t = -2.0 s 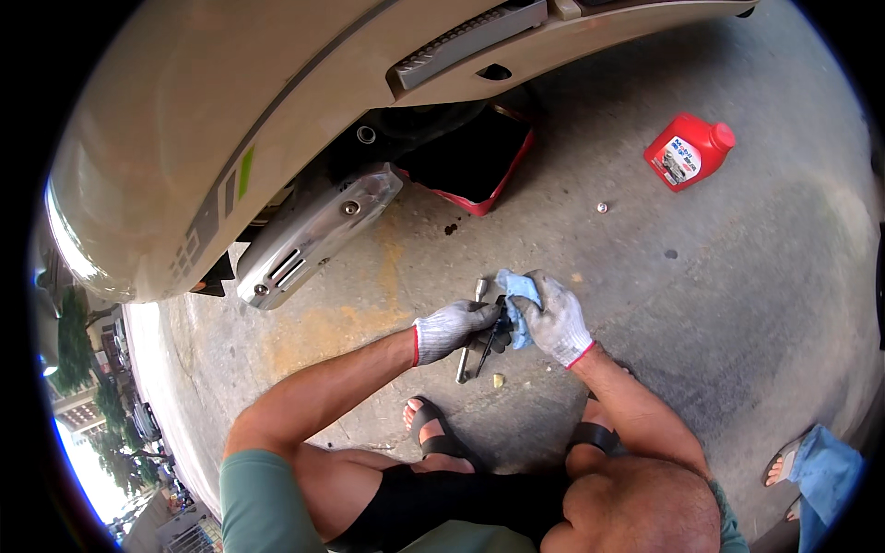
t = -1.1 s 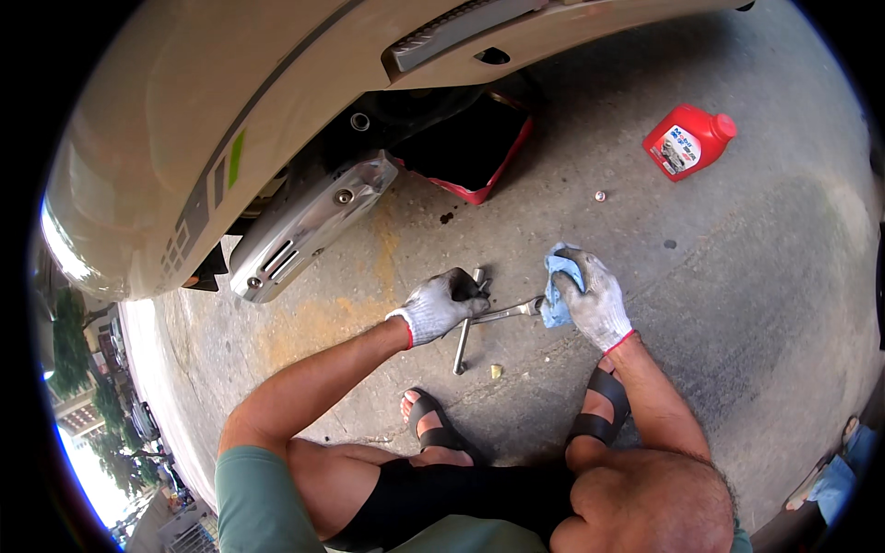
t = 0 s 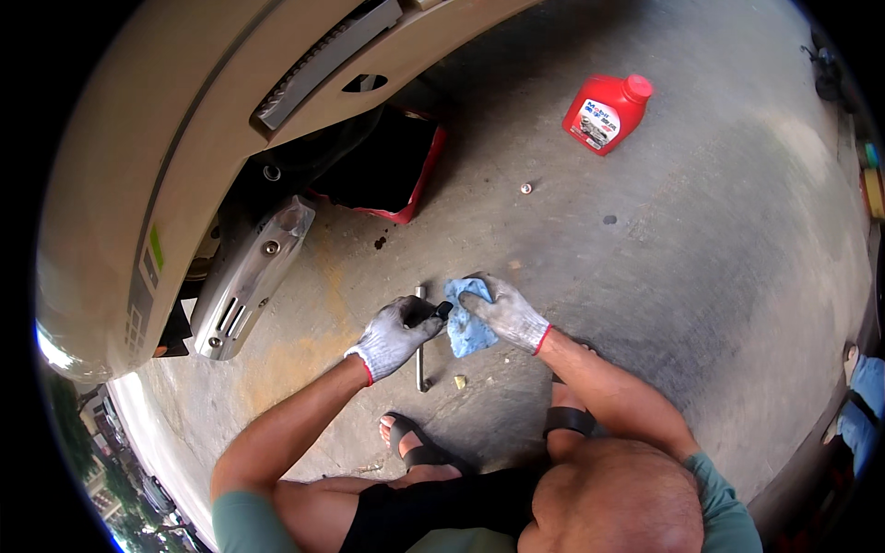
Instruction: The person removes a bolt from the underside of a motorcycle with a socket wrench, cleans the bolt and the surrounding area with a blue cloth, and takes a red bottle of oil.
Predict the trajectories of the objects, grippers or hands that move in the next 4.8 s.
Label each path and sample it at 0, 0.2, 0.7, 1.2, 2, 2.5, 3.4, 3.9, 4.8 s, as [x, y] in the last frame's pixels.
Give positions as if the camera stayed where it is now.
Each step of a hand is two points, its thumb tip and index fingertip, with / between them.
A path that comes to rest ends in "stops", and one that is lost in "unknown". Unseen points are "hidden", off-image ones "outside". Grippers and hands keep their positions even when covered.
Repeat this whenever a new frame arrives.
black oil dipstick: [441, 311] [433, 314] [432, 328] [428, 331] [429, 347] [430, 348] [435, 347] [426, 337] [435, 329]
blue cloth: [467, 315] [457, 325] [456, 322] [509, 284] [541, 274] [541, 274] [541, 274] [541, 274] [540, 266]
red oil bottle: [606, 113] [606, 113] [606, 113] [606, 113] [602, 115] [650, 133] [623, 110] stops
left hand: [440, 323]/[428, 315] [438, 328]/[425, 312] [436, 328]/[420, 319] [417, 320]/[406, 318] [425, 335]/[411, 332] [423, 337]/[412, 334] [428, 337]/[415, 333] [416, 327]/[406, 326] [424, 319]/[415, 323]
right hand: [458, 299]/[462, 286] [445, 314]/[445, 300] [451, 303]/[450, 295] [527, 276]/[535, 259] [631, 91]/[649, 86] [702, 144]/[703, 145] [641, 85]/[651, 76] [651, 138]/[665, 120] [560, 271]/[563, 251]

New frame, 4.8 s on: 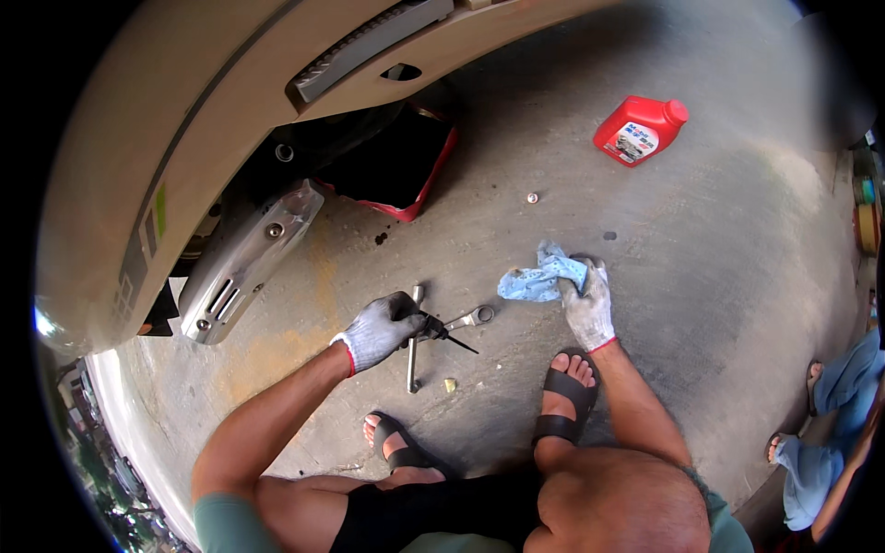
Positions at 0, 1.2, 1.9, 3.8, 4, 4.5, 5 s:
black oil dipstick: [436, 329] [450, 338] [452, 346] [454, 349] [456, 345] [429, 320] [436, 324]
blue cloth: [543, 275] [454, 313] [457, 324] [455, 323] [458, 314] [495, 277] [449, 303]
left hand: [425, 318]/[415, 322] [447, 328]/[441, 333] [434, 328]/[431, 320] [443, 328]/[434, 336] [445, 328]/[437, 335] [413, 303]/[411, 311] [427, 312]/[430, 315]
right hand: [563, 281]/[567, 262] [451, 317]/[441, 302] [451, 333]/[441, 318] [449, 325]/[439, 317] [451, 324]/[438, 308] [491, 281]/[486, 274] [442, 326]/[427, 298]

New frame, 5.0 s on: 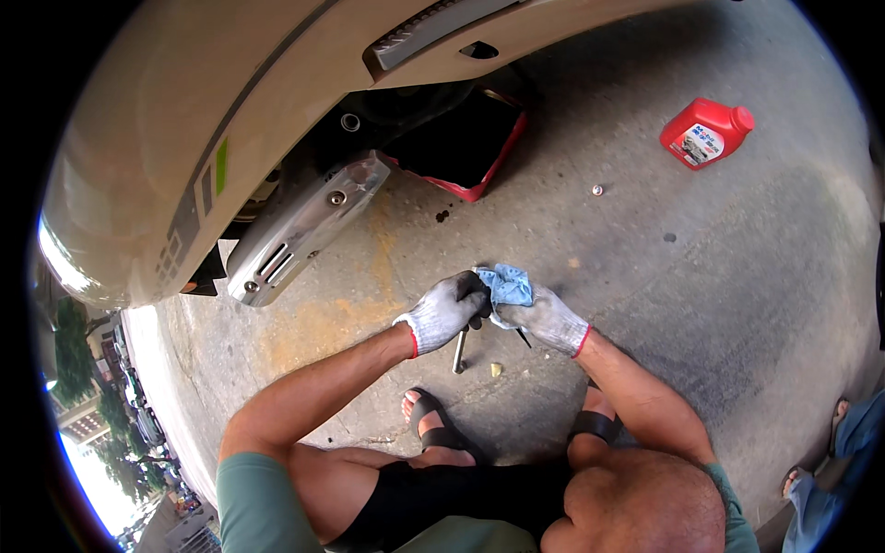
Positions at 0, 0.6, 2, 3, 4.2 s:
black oil dipstick: [492, 307] [508, 322] [513, 323] [467, 298] [499, 312]
blue cloth: [507, 288] [517, 293] [511, 329] [498, 303] [534, 284]
left hand: [484, 294]/[486, 297] [501, 309]/[490, 299] [498, 311]/[493, 300] [487, 300]/[477, 314] [489, 300]/[478, 305]
right hand: [498, 310]/[486, 280] [508, 294]/[496, 287] [514, 297]/[498, 298] [495, 330]/[481, 311] [530, 281]/[521, 269]

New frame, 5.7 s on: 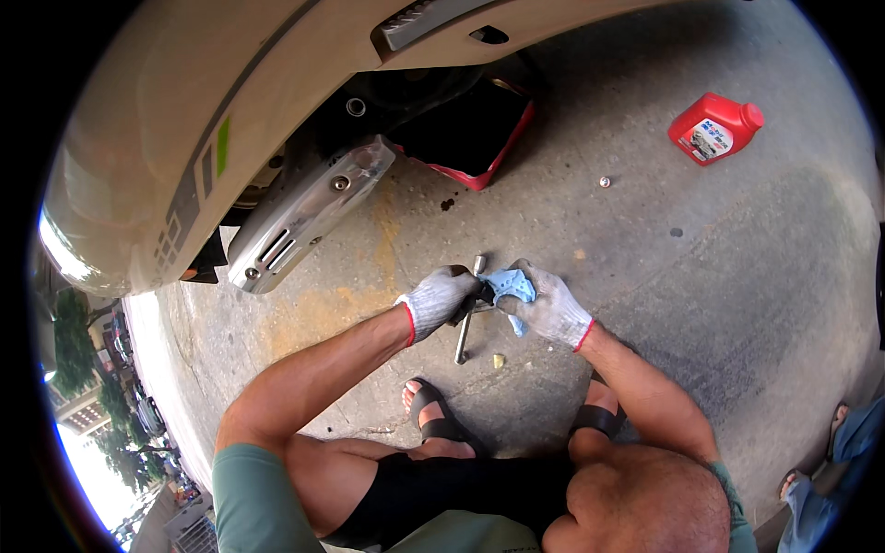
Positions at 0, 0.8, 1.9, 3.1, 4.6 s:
black oil dipstick: [483, 292] [498, 257] [502, 308] [494, 317] [455, 276]
blue cloth: [510, 290] [534, 286] [527, 280] [513, 314] [563, 279]
left hand: [480, 280]/[481, 297] [478, 263]/[484, 267] [492, 310]/[479, 315] [485, 311]/[479, 309] [439, 266]/[435, 269]
right hand: [503, 302]/[507, 281] [537, 270]/[529, 254] [528, 300]/[518, 273] [508, 327]/[499, 312] [560, 289]/[558, 273]

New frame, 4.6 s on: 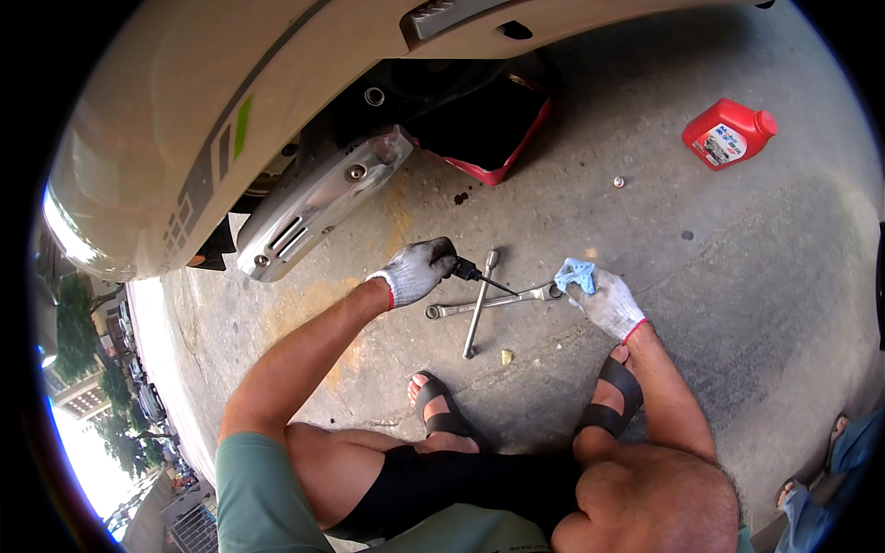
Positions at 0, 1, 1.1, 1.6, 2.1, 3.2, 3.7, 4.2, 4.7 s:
black oil dipstick: [467, 270] [452, 275] [450, 274] [440, 278] [440, 284] [458, 299] [447, 282] stops
blue cloth: [575, 276] [586, 268] [585, 269] [583, 270] [578, 275] [579, 277] [579, 272] [531, 291] [570, 285]
L-shaped socket wrench: [480, 304] [480, 304] [480, 304] [480, 304] [480, 304] [480, 304] [482, 307] [523, 331] [512, 340]
left hand: [452, 260]/[448, 262] [441, 264]/[435, 269] [438, 264]/[435, 270] [431, 264]/[427, 267] [435, 273]/[429, 272] [477, 265]/[464, 263] [496, 290]/[482, 283] [523, 330]/[513, 327] [525, 328]/[513, 318]
right hand: [572, 287]/[570, 271] [578, 275]/[580, 261] [577, 275]/[578, 263] [576, 278]/[577, 263] [570, 285]/[569, 270] [573, 289]/[571, 274] [573, 283]/[574, 270] [526, 297]/[524, 284] [565, 281]/[566, 270]

